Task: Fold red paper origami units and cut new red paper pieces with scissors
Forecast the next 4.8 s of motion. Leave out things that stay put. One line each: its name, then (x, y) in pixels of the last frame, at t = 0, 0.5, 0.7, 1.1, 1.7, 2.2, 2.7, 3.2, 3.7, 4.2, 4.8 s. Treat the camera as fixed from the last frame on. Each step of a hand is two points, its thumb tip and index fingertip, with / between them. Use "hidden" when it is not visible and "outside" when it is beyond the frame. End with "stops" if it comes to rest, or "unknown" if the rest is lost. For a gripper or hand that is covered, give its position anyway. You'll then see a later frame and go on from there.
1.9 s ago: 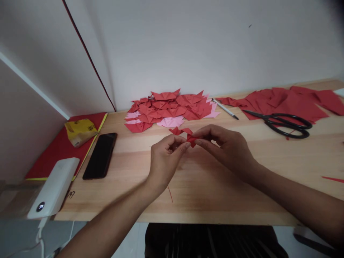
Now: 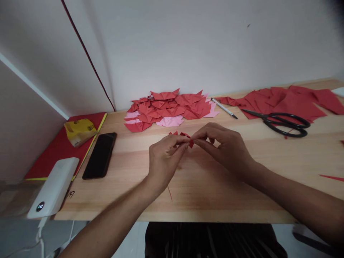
left hand: (188, 144)/(191, 141) (186, 145)/(190, 144) (186, 145)/(189, 145) (184, 144)/(188, 144) (186, 145)/(187, 145) (187, 142)/(190, 146) (192, 142)/(193, 148) (194, 146)/(194, 148) (188, 140)/(189, 154) (190, 142)/(191, 151) (191, 142)/(192, 151)
right hand: (197, 140)/(193, 142) (196, 142)/(194, 145) (195, 143)/(193, 144) (198, 141)/(193, 144) (195, 142)/(194, 144) (196, 140)/(192, 141) (195, 143)/(191, 144) (195, 142)/(191, 144) (192, 149)/(187, 152) (192, 148)/(190, 147) (194, 143)/(195, 146)

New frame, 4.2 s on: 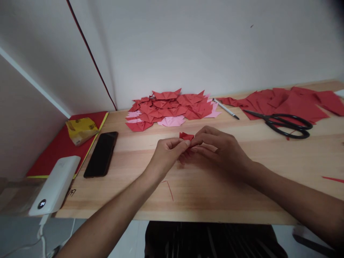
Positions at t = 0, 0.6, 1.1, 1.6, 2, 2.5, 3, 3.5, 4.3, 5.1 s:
left hand: (192, 142)/(193, 151) (193, 142)/(193, 151) (186, 140)/(189, 148) (190, 145)/(192, 147) (190, 147)/(183, 141) (188, 143)/(188, 141) (188, 146)/(188, 146) (188, 146)/(182, 141) (192, 145)/(192, 149) (193, 149)/(190, 156)

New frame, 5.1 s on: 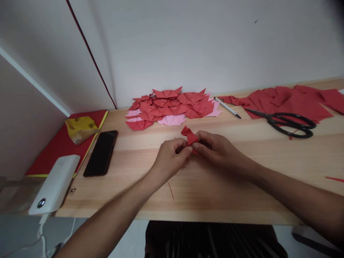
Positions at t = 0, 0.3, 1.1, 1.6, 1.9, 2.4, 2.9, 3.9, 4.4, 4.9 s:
left hand: (193, 148)/(191, 155) (191, 144)/(190, 152) (190, 146)/(194, 153) (192, 152)/(194, 158) (193, 149)/(195, 160) (191, 146)/(193, 154) (192, 150)/(193, 159) (192, 150)/(192, 158) (195, 152)/(194, 161) (194, 154)/(194, 164)
right hand: (194, 145)/(193, 149) (197, 140)/(196, 143) (194, 141)/(196, 144) (194, 143)/(197, 146) (194, 143)/(198, 147) (196, 137)/(198, 141) (193, 146)/(194, 152) (195, 150)/(197, 157) (194, 149)/(198, 159) (194, 152)/(197, 160)

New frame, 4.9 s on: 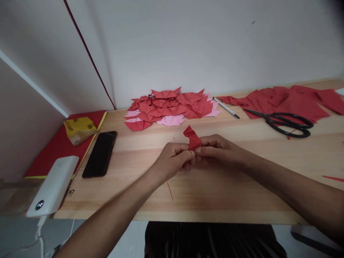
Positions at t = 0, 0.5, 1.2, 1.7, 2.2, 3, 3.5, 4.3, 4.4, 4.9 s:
red paper origami unit: (193, 138) (194, 139) (193, 139) (190, 138) (191, 138) (192, 138) (193, 139) (186, 136) stops
left hand: (193, 155)/(193, 164) (196, 156)/(195, 166) (193, 156)/(193, 167) (192, 151)/(192, 161) (191, 151)/(190, 161) (193, 149)/(192, 159) (194, 151)/(193, 162) (187, 144)/(188, 154) (188, 145)/(188, 154) (187, 148)/(185, 158)
right hand: (193, 152)/(196, 160) (195, 152)/(197, 156) (195, 152)/(195, 154) (193, 149)/(194, 156) (192, 151)/(194, 156) (192, 147)/(197, 156) (194, 150)/(199, 159) (196, 137)/(199, 141) (197, 138)/(197, 141) (193, 144)/(193, 142)

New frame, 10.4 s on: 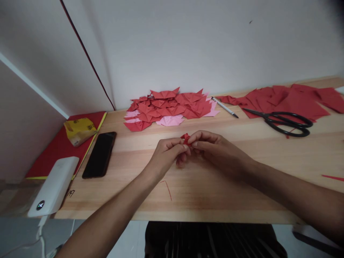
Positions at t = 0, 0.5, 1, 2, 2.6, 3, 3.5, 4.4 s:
left hand: (189, 148)/(190, 155) (189, 149)/(189, 156) (187, 144)/(188, 154) (184, 146)/(178, 156) (187, 145)/(186, 157) (188, 147)/(184, 157) (186, 149)/(186, 159) (186, 151)/(183, 160)
right hand: (192, 144)/(192, 146) (192, 145)/(191, 148) (191, 143)/(190, 144) (191, 140)/(194, 149) (193, 144)/(200, 147) (192, 147)/(199, 148) (191, 148)/(193, 151) (190, 149)/(193, 154)

